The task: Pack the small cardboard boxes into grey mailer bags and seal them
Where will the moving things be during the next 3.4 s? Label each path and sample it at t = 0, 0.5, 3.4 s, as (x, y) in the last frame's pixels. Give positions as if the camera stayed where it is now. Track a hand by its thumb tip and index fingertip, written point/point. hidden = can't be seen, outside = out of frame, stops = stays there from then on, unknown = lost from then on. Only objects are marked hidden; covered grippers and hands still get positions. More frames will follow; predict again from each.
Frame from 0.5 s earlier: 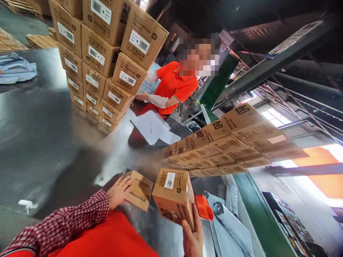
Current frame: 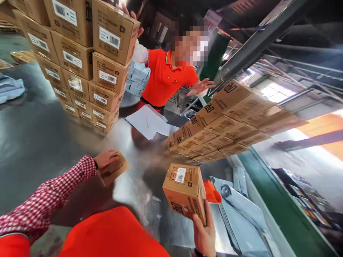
small cardboard box with printed text: (130, 182) (120, 179) (213, 219)
small cardboard box with white barcode label: (185, 191) (145, 174) (210, 198)
right hand: (195, 210)/(205, 199) (158, 189)/(162, 172) (243, 193)/(235, 191)

